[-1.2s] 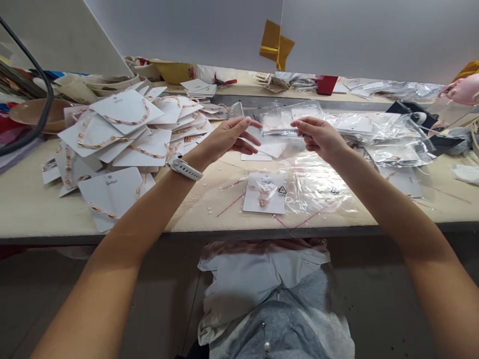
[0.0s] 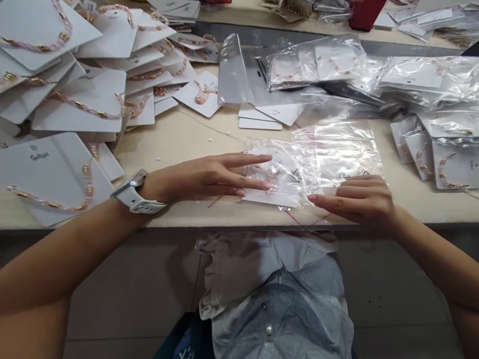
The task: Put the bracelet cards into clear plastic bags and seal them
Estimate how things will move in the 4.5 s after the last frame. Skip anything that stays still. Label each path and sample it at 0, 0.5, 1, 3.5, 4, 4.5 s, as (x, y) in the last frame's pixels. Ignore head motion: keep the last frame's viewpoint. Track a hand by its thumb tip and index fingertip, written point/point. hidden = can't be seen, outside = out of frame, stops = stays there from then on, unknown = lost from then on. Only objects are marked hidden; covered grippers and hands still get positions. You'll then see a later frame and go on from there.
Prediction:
bracelet card in clear bag: (272, 177) (274, 175) (273, 174) (348, 60) stops
clear plastic bag: hidden hidden hidden hidden (328, 169) (312, 172)
left hand: (241, 188)/(273, 189) (242, 187)/(269, 192) (236, 208)/(261, 184) unknown
right hand: (321, 202)/(306, 202) (317, 207)/(303, 204) (314, 213)/(300, 205) (340, 174)/(322, 184) (371, 146)/(344, 165) (353, 155)/(347, 186)

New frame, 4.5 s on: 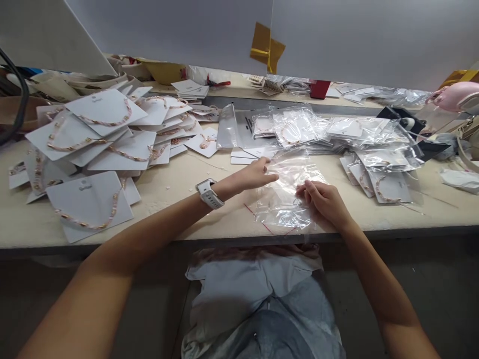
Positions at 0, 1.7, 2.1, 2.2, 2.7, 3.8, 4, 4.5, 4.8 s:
white card with pink bracelet: (204, 142) hidden (195, 142) (192, 123) (235, 123) (269, 146) (273, 150) (250, 149) (240, 138)
clear plastic bag: (284, 194) (271, 200) (276, 205) (279, 203) (279, 201) (281, 212) (282, 209) (273, 196) (272, 194)
left hand: (284, 177)/(277, 164) (256, 160)/(253, 154) (259, 164)/(250, 148) (259, 165)/(247, 144) (260, 167)/(263, 159) (263, 179)/(273, 153) (267, 168)/(271, 152) (248, 138)/(247, 143) (235, 131)/(237, 135)

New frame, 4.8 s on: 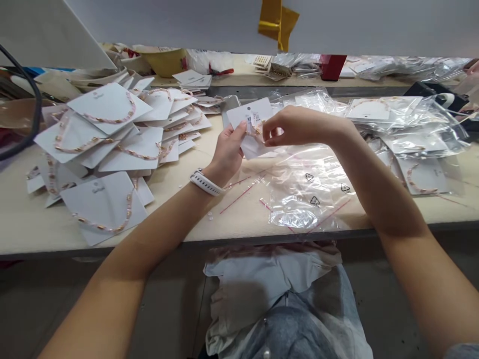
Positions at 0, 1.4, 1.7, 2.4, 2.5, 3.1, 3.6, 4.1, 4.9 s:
white card with pink bracelet: (253, 128) (302, 210) (298, 207) (300, 210) (300, 210) (300, 211) (290, 201) (284, 193) (285, 186)
clear plastic bag: (288, 187) (302, 185) (300, 190) (300, 189) (300, 189) (301, 189) (294, 177) (287, 169) (286, 157)
left hand: (246, 120)/(249, 124) (289, 112)/(281, 99) (278, 139)/(280, 140) (286, 146)/(292, 126) (286, 147)/(292, 126) (287, 146)/(295, 134) (271, 138)/(280, 132) (265, 132)/(267, 126) (263, 129)/(268, 124)
right hand: (268, 145)/(265, 146) (294, 123)/(291, 129) (289, 134)/(288, 140) (285, 130)/(279, 121) (285, 129)/(280, 124) (295, 122)/(294, 128) (387, 70)/(374, 96) (345, 98)/(351, 107) (302, 126)/(300, 128)

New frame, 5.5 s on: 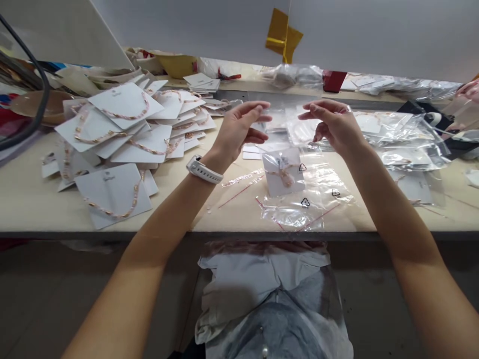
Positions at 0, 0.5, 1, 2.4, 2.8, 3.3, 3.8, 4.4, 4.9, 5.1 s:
white card with pink bracelet: (284, 172) (294, 177) (283, 182) stops
clear plastic bag: (285, 138) hidden (286, 163) (288, 175) (287, 176) (282, 180) stops
left hand: (261, 107)/(270, 106) outside (268, 142)/(268, 151) (267, 176)/(277, 172) (261, 193)/(268, 188) (265, 193)/(267, 199) (264, 187)/(268, 199) (264, 197)/(267, 203) (272, 207)/(294, 190) (275, 226)/(295, 200)
right hand: (305, 107)/(301, 110) outside/(413, 9) (304, 146)/(300, 144) (319, 178)/(310, 177) (318, 194)/(310, 195) (315, 206)/(306, 203) (316, 208)/(306, 207) (316, 207)/(306, 207) (321, 187)/(309, 192) (321, 182)/(312, 185)

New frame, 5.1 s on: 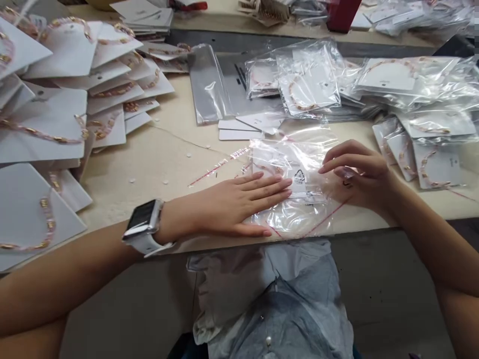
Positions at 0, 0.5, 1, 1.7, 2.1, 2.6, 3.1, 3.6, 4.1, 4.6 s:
white card with pink bracelet: (280, 175) (280, 173) hidden (413, 147) stops
clear plastic bag: (284, 174) (283, 172) hidden (414, 146) stops
left hand: (271, 236)/(297, 197) (269, 237)/(297, 208) (254, 225)/(287, 206) (329, 218)/(366, 138) (285, 183)/(297, 177) (268, 155)/(276, 159) (264, 161)/(279, 151) (248, 212)/(240, 218) (222, 240)/(239, 231) (307, 181)/(320, 191)
right hand: (334, 173)/(321, 177) (280, 148)/(285, 148) unknown

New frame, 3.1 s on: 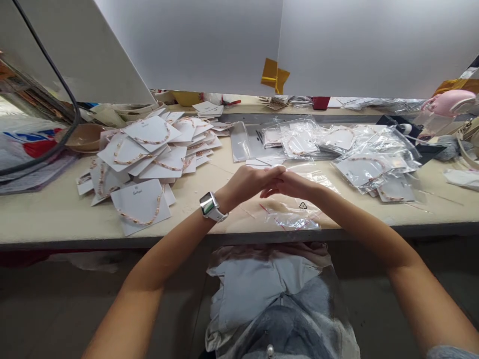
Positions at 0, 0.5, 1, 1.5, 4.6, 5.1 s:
left hand: (272, 178)/(280, 173) (264, 201)/(258, 208) (251, 211)/(258, 215) (295, 187)/(304, 194) unknown
right hand: (262, 179)/(259, 184) (267, 228)/(265, 214) (243, 103)/(237, 106) outside (284, 156)/(280, 159) (286, 195)/(275, 177)

